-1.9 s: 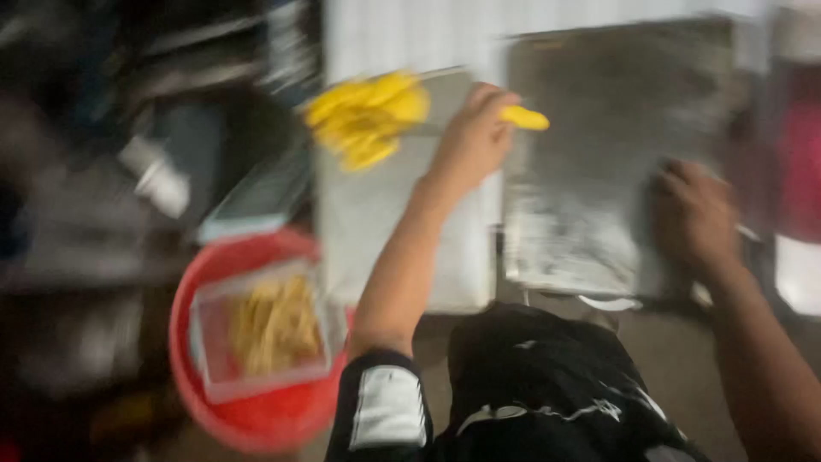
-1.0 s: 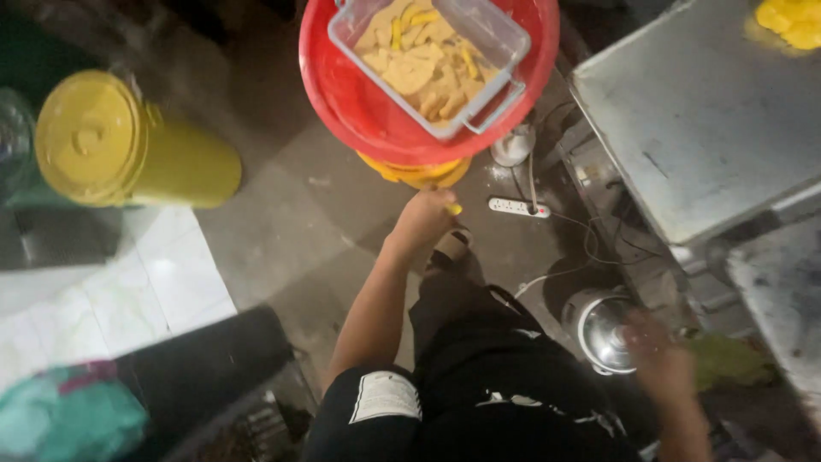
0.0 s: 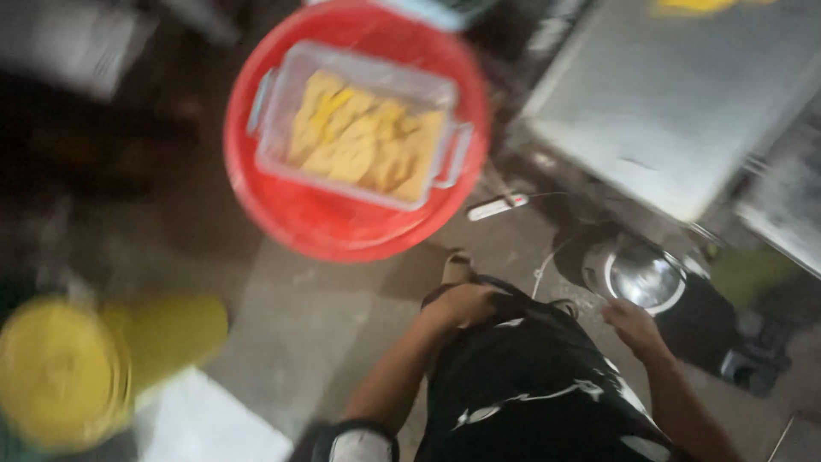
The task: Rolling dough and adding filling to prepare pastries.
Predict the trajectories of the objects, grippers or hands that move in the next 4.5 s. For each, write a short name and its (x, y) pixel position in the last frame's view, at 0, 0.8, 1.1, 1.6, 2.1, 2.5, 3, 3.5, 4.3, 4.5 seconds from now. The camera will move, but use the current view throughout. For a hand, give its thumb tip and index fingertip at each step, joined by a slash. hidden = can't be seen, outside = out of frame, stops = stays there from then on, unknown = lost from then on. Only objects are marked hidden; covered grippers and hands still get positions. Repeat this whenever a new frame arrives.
left hand: (490, 301)/(494, 296) (624, 67)/(627, 15) outside outside outside outside outside outside outside outside
right hand: (603, 309)/(602, 304) (588, 339)/(588, 334) (585, 316)/(587, 307) (649, 330)/(643, 318) outside outside outside outside outside outside

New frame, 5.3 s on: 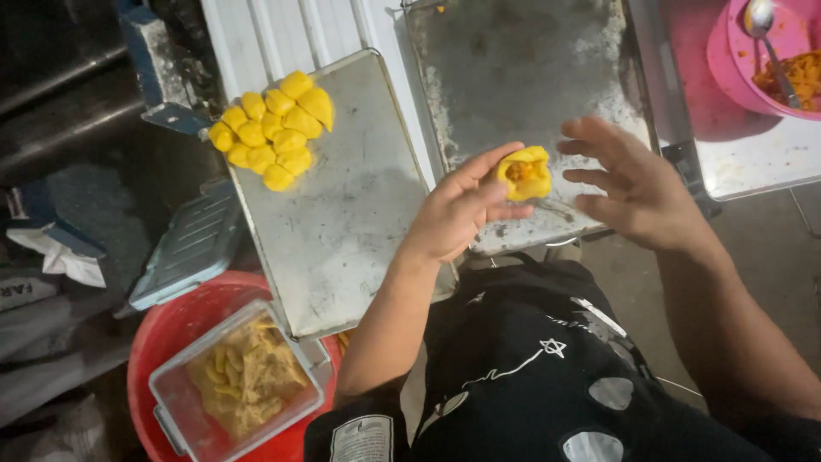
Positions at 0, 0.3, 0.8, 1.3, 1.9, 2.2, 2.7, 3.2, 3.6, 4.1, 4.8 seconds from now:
yellow dough piece: (525, 175) (527, 178) (501, 135) (493, 144) (489, 122) (490, 122) (492, 123) (486, 129) (487, 138) (492, 145) (495, 153)
left hand: (502, 183)/(521, 146) (519, 211)/(537, 148) (498, 131)/(513, 124) (527, 76)/(500, 29) (516, 185)/(495, 142) (523, 189)/(516, 147) (509, 191)/(506, 158) (474, 289)/(462, 286) (459, 256)/(475, 257) stops
right hand: (574, 200)/(568, 134) (540, 210)/(540, 153) (539, 180)/(544, 168) (544, 125)/(551, 108) (517, 106)/(521, 100) (465, 111)/(486, 107) (513, 95)/(503, 75) (499, 199)/(489, 174) (491, 217)/(487, 194) (507, 175)/(501, 157) (505, 139)/(490, 127)

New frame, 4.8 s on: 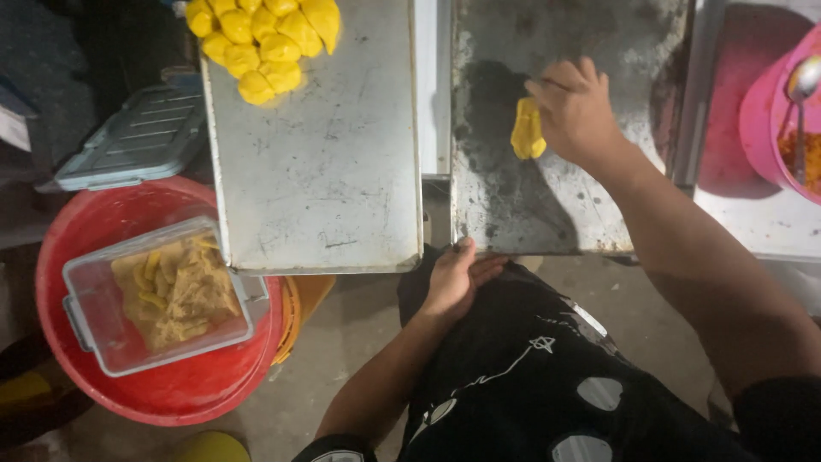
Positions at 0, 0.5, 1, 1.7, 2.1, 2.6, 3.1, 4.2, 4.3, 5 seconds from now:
yellow dough piece: (529, 127) (519, 137) (513, 150) (505, 137) (525, 153) (532, 133) (527, 148) (558, 148) (567, 143) (433, 227)
left hand: (468, 240)/(484, 241) (464, 236)/(479, 238) (466, 236)/(482, 239) (479, 241)/(495, 251) (475, 239)/(490, 247) (474, 240)/(485, 248) (477, 281)/(479, 278) (531, 152)/(531, 136) (534, 154)/(536, 134) (423, 243)/(418, 219)
right hand: (544, 112)/(529, 95) (545, 137)/(523, 122) (495, 176)/(517, 133) (486, 133)/(520, 81) (467, 184)/(496, 130) (469, 165)/(501, 109) (562, 173)/(572, 131) (579, 160)/(580, 138) (594, 160)/(594, 140) (508, 220)/(496, 205)

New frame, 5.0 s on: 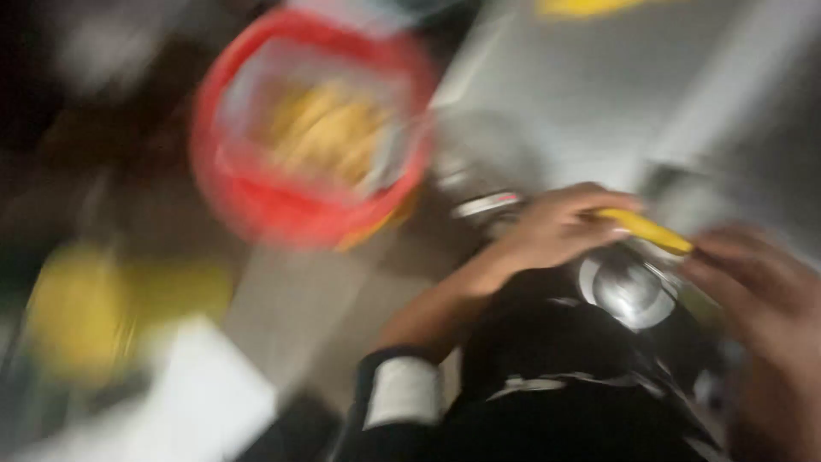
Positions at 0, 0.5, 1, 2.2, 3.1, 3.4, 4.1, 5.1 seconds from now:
yellow dough piece: (645, 230) (423, 183) (293, 156) hidden hidden hidden hidden hidden
yellow dough piece: hidden hidden hidden hidden outside outside outside (698, 205)
clump of yellow dough pieces: hidden hidden hidden hidden (627, 17) (530, 65) (592, 146) outside
left hand: (617, 235)/(634, 213) (358, 282)/(360, 275) (296, 195)/(266, 162) (497, 226)/(499, 184) outside outside outside (701, 162)/(735, 160)
right hand: (694, 276)/(695, 257) (504, 338)/(503, 312) (489, 316)/(503, 289) (568, 343)/(584, 316) (598, 326)/(614, 310) (610, 290)/(628, 269) (597, 121)/(618, 106) (692, 211)/(697, 193)

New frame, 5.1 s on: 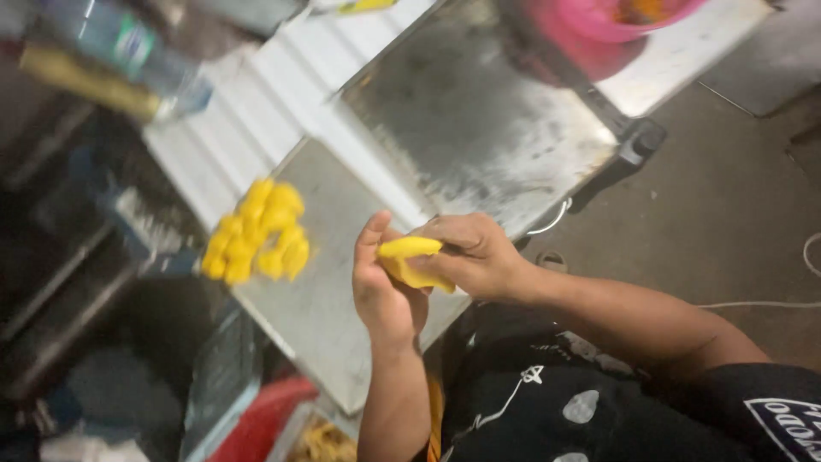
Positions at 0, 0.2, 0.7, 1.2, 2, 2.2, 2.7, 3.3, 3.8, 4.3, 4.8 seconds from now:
yellow dough piece: (413, 259) (479, 213) (520, 162) (518, 138) (590, 138) (622, 153) (558, 229) (572, 214) (604, 206) (542, 149) (541, 156)
pinch of orange filling: hidden hidden hidden hidden (680, 18) (629, 141) (600, 172) (566, 209) (597, 203) hidden hidden
left hand: (373, 261)/(389, 225) (468, 227)/(464, 204) (510, 168)/(506, 154) (510, 143)/(507, 135) (574, 141)/(562, 121) (585, 154)/(583, 135) (559, 231)/(544, 193) (557, 265)/(558, 179) (603, 237)/(595, 177) (529, 137)/(536, 130) (554, 80)/(501, 44)
right hand: (418, 262)/(408, 249) (501, 223)/(480, 205) outside (637, 2)/(629, 2) (695, 28)/(680, 10) (640, 154)/(634, 120) (624, 201)/(597, 169) (632, 234)/(596, 161) (619, 234)/(607, 185) (581, 172)/(578, 137) (585, 125)/(586, 104)

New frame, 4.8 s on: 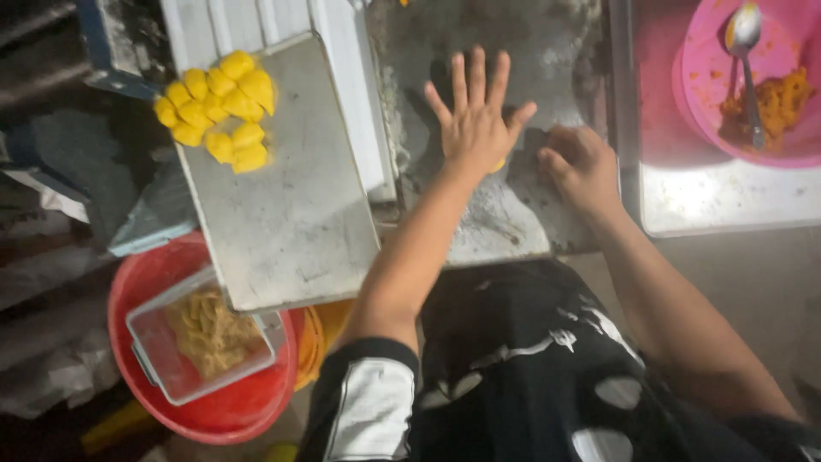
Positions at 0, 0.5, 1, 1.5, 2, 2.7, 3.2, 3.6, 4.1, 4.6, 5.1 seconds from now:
yellow dough piece: (495, 163) (478, 154) (481, 170) (475, 173) (486, 174) (484, 176) (488, 179) (483, 197) (489, 218) (465, 171) (444, 131)
left hand: (528, 96)/(493, 46) (524, 209)/(494, 166) (526, 237)/(501, 190) (460, 294)/(455, 294) (465, 268)/(476, 261) (462, 265)/(472, 259) (462, 262)/(473, 258) (462, 261)/(475, 258) (461, 261)/(474, 256) (473, 266)/(486, 263) (473, 265)/(483, 262)
right hand: (541, 148)/(549, 130) (504, 132)/(505, 123) (425, 132)/(452, 126) (522, 205)/(502, 182) (493, 249)/(489, 223) (495, 185)/(481, 174) (500, 200)/(482, 189) (499, 209)/(485, 201) (498, 233)/(489, 218) unknown

